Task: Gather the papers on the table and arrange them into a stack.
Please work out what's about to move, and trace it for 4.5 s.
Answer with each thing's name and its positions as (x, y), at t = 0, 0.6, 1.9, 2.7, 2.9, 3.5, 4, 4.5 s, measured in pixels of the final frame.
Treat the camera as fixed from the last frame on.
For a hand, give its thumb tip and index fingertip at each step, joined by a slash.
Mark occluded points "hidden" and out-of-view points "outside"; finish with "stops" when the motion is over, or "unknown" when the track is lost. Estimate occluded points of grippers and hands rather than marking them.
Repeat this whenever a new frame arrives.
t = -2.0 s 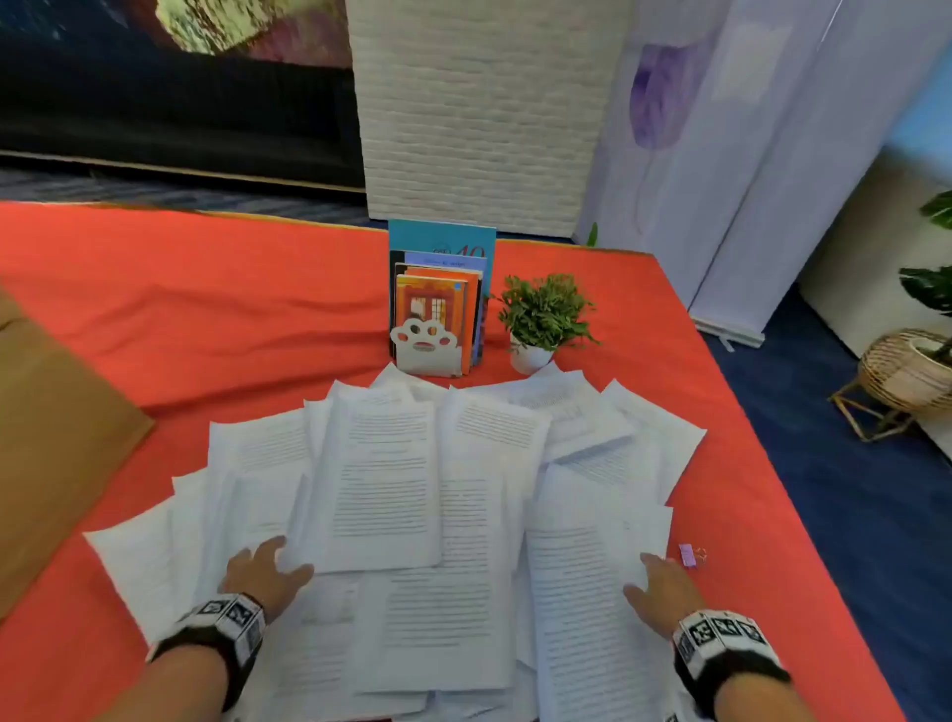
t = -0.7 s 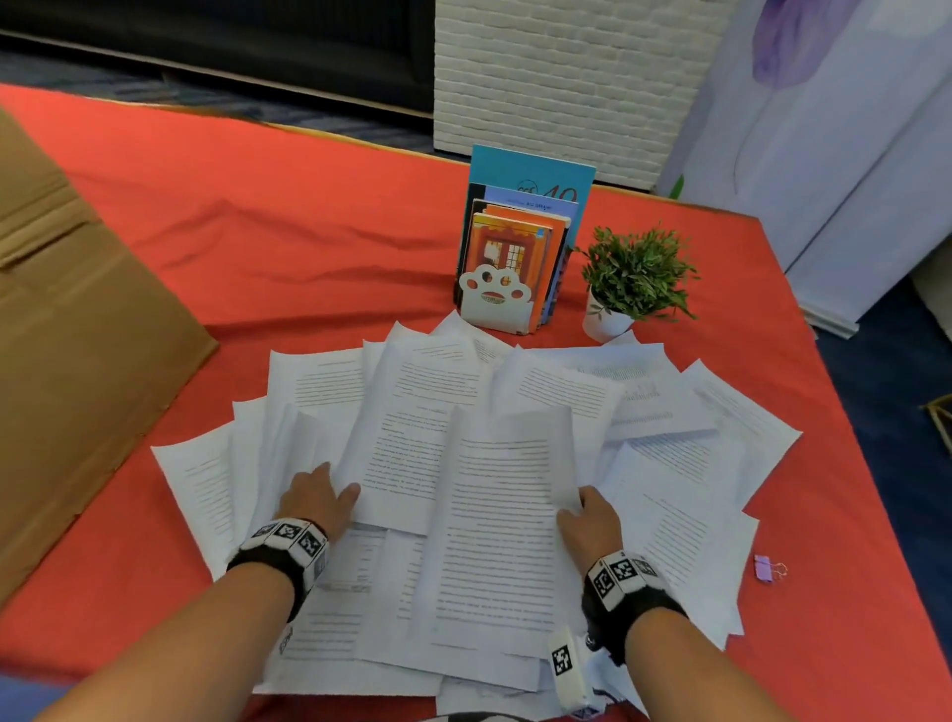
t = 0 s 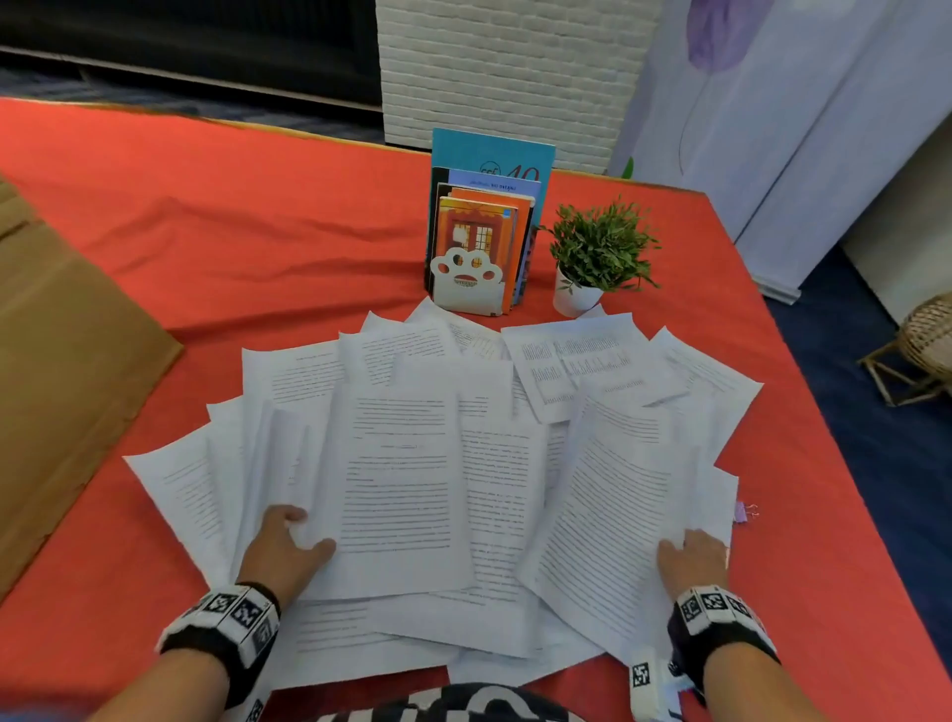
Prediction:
stack of printed text pages: (476, 506) (463, 485) (464, 477) (434, 502) (430, 501) (423, 512) (432, 513) (417, 487)
left hand: (331, 543)/(306, 525) (203, 488)/(224, 431) (255, 527)/(269, 493) (295, 537)/(313, 504) (248, 524)/(258, 522) (274, 543)/(271, 529) (224, 530)/(241, 508) (224, 570)/(248, 555)
right hand: (667, 542)/(681, 549) (673, 525)/(683, 529) (626, 440)/(626, 447) (541, 489)/(545, 486) (568, 480)/(570, 469) (536, 484)/(535, 490) (571, 500)/(571, 506) (538, 449)/(533, 449)

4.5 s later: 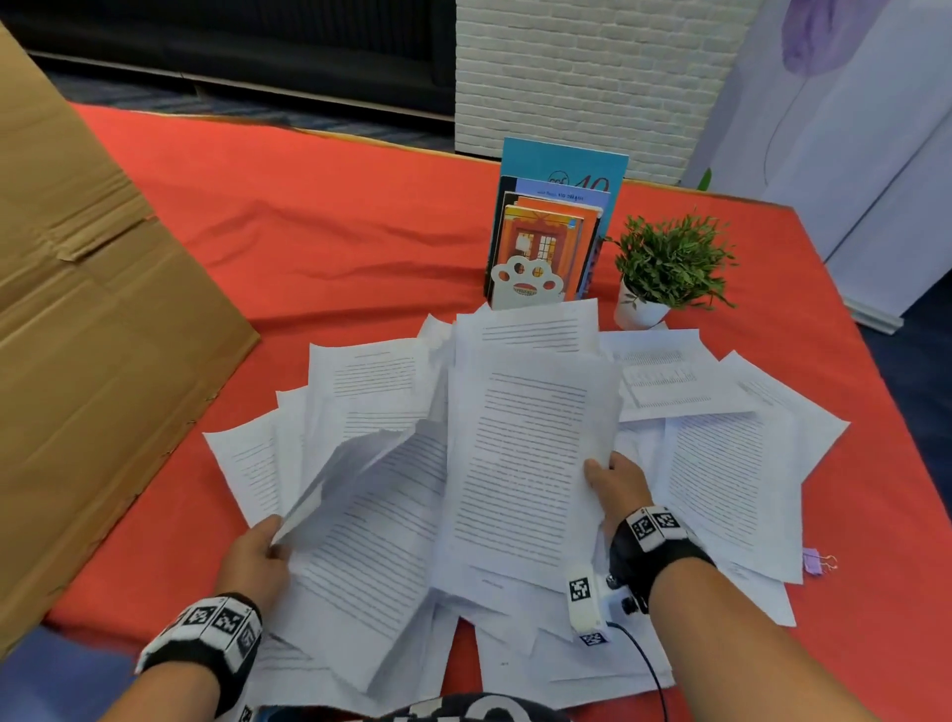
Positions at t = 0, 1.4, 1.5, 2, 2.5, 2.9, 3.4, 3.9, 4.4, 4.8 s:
stack of printed text pages: (461, 491) (482, 494) (500, 526) (548, 489) (548, 365) (560, 439) (563, 451) (562, 463) (561, 449) (475, 490)
left hand: (277, 548)/(300, 537) (377, 496)/(382, 484) (410, 501)/(420, 512) (487, 501)/(436, 456) (510, 446)/(495, 409) (523, 437)/(505, 381) (500, 471)/(517, 415) (520, 472)/(519, 413) (488, 454)/(502, 453) (415, 491)/(408, 480)
right hand: (587, 466)/(582, 465) (627, 527)/(619, 499) (601, 509)/(603, 493) (610, 518)/(614, 470) (630, 436)/(654, 385) (654, 423)/(722, 335) (650, 487)/(668, 426) (647, 492)/(649, 417) (612, 463)/(622, 425) (710, 513)/(744, 477)

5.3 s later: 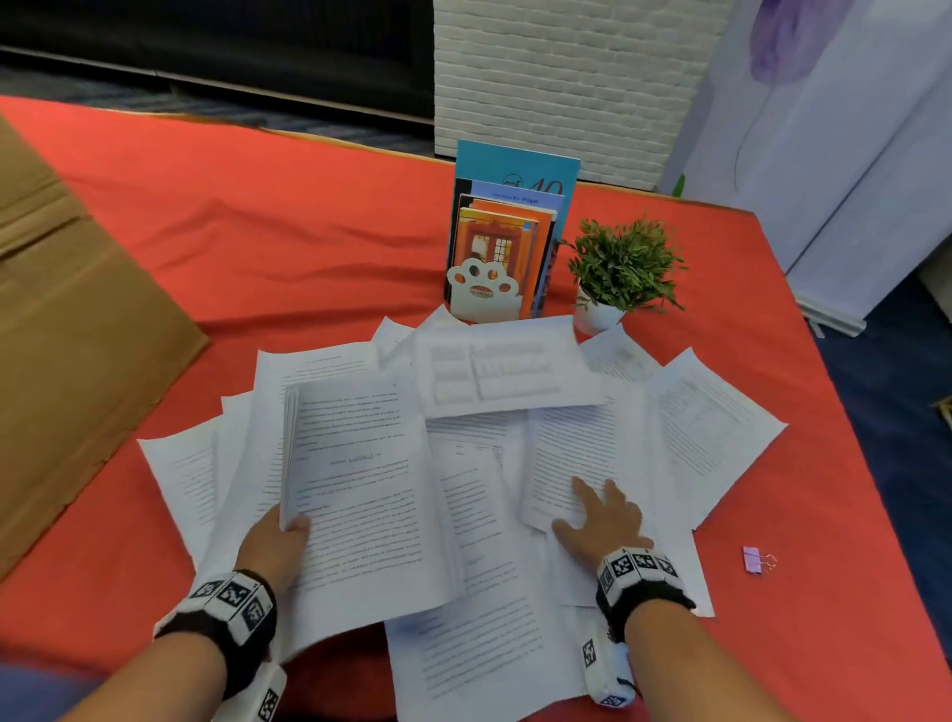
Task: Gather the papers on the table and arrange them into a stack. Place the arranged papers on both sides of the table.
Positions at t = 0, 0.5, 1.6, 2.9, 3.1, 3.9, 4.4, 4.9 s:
stack of printed text pages: (364, 503) (361, 493) (545, 434) (772, 466) stops
stack of papers with printed tables: (521, 476) (508, 477) (415, 475) (479, 483) (453, 494) (438, 484) (411, 493) (423, 490)
left hand: (303, 516)/(299, 508) (307, 507)/(305, 497) (523, 435)/(510, 422) (426, 519)/(432, 506) (365, 538)/(378, 524) (263, 546)/(287, 523) (224, 542)/(229, 551) (236, 531)/(231, 547)
right hand: (555, 519)/(578, 478) (597, 517)/(616, 480) (614, 494)/(607, 475) (633, 468)/(635, 455) (624, 455)/(633, 460) (638, 451)/(651, 455) (594, 436)/(605, 428) (639, 449)/(690, 452)

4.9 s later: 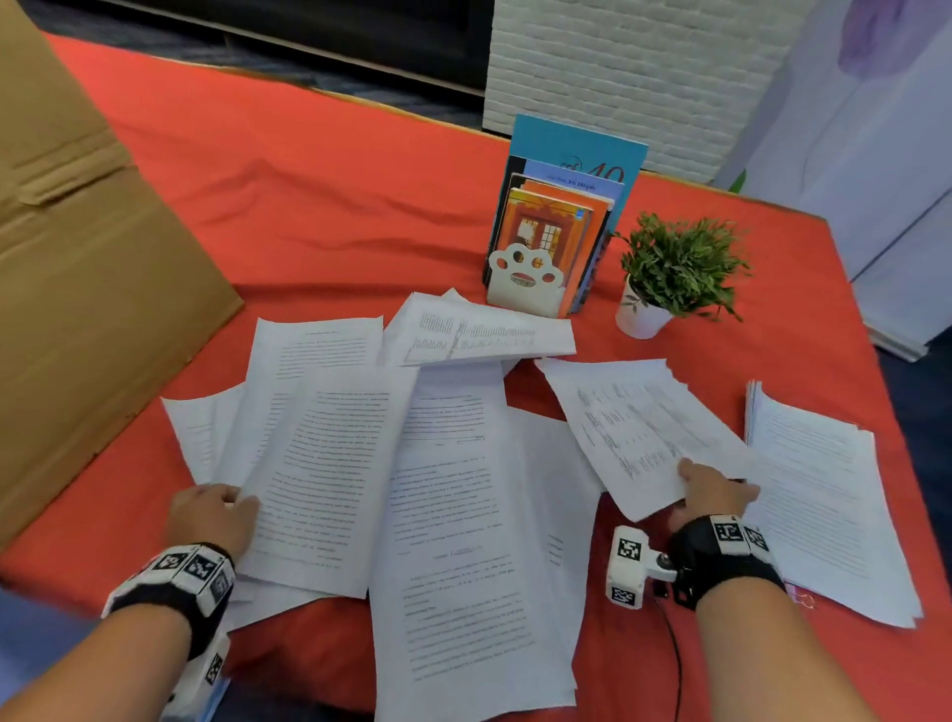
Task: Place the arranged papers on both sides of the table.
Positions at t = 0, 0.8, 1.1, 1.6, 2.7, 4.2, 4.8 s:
stack of papers with printed tables: (446, 484) (448, 470) (453, 495) (442, 524) (461, 538) (506, 522) (489, 512)
left hand: (256, 501)/(250, 516) (256, 499)/(241, 487) (220, 516)/(230, 503) (261, 495)/(247, 508) (210, 528)/(207, 504) (221, 521)/(240, 495) (256, 519)/(267, 488)
right hand: (680, 468)/(735, 478) (601, 390)/(584, 374) (555, 494)/(552, 496) (537, 544)/(538, 545) (605, 539)/(587, 528) (653, 527)/(660, 500) (628, 494)/(616, 471)

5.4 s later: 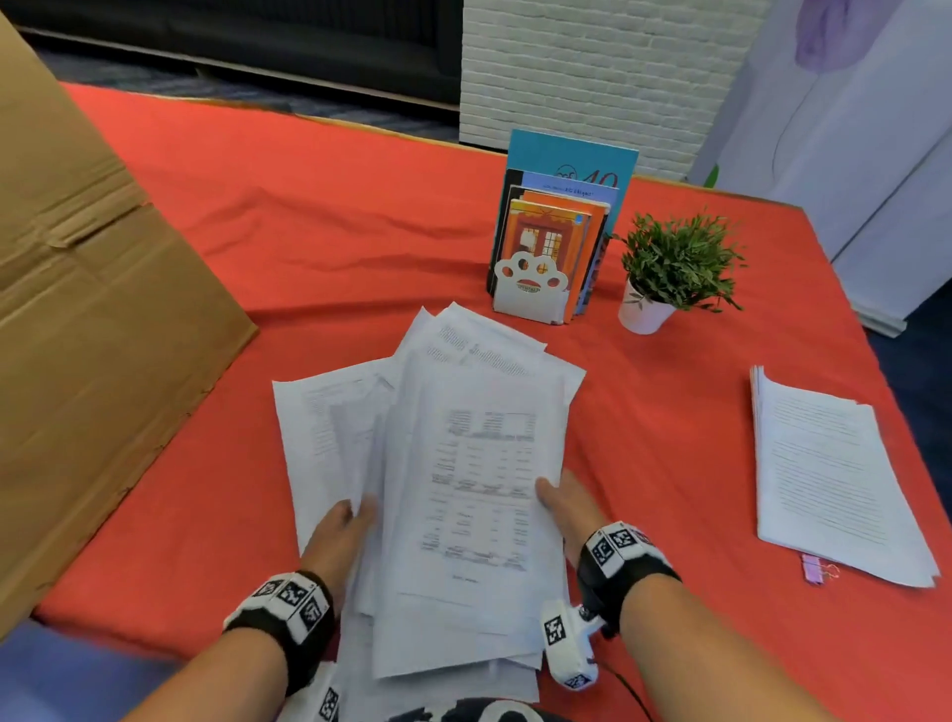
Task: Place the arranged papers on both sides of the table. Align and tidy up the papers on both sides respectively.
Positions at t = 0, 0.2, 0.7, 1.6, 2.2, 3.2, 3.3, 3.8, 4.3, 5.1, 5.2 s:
stack of papers with printed tables: (464, 499) (456, 514) (391, 456) (349, 477) (355, 481) (487, 483) (486, 510) (538, 387) (545, 420) (542, 445) (540, 444)
left hand: (375, 499)/(377, 510) (406, 537)/(383, 511) (335, 486)/(281, 443) (283, 509)/(267, 502) (289, 522)/(281, 495) (405, 475)/(396, 479) (410, 465)/(407, 471) (474, 466)/(466, 428) (494, 444)/(467, 375) (498, 399)/(432, 322) (503, 447)/(427, 348)
right hand: (534, 481)/(528, 470) (510, 487)/(514, 472) (520, 423)/(514, 403) (512, 430)/(536, 404) (482, 419)/(478, 418) (598, 446)/(592, 428) (587, 498)/(575, 471) (598, 474)/(597, 419) (622, 451)/(627, 368) (598, 464)/(614, 385) (606, 470)/(611, 400)

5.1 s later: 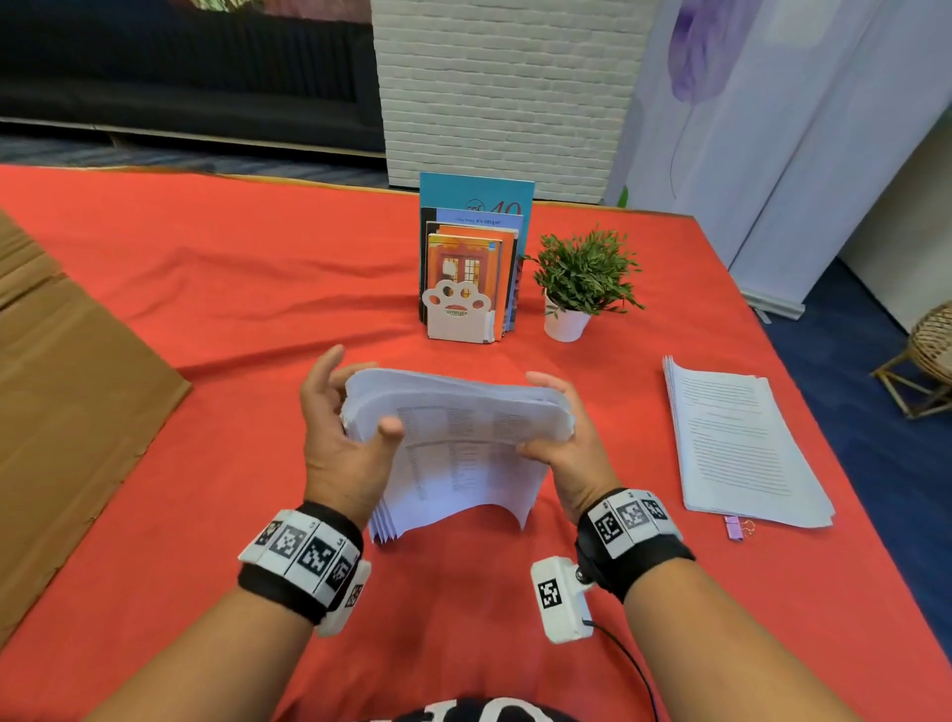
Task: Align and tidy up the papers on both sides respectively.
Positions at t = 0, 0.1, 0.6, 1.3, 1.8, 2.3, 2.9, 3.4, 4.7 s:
stack of printed text pages: (739, 444) (739, 444) (739, 444) (739, 444) (739, 444) (739, 444) (727, 449) (644, 408) (489, 457)
stack of papers with printed tables: (458, 444) (462, 445) (448, 440) (447, 454) (447, 448) (503, 484) (509, 530) (492, 524) (492, 451)
left hand: (404, 405)/(342, 347) (424, 452)/(346, 373) (388, 406)/(371, 388) (413, 461)/(376, 418) (393, 471)/(396, 453) (447, 483)/(443, 471) (467, 522)/(453, 519) (442, 516)/(429, 523) (443, 439)/(437, 418)
right hand: (516, 456)/(521, 384) (525, 461)/(521, 398) (538, 421)/(539, 333) (519, 456)/(513, 412) (499, 450)/(489, 437) (718, 467)/(719, 454) (796, 498)/(807, 500) (743, 453)/(731, 438) (583, 434)/(589, 342)

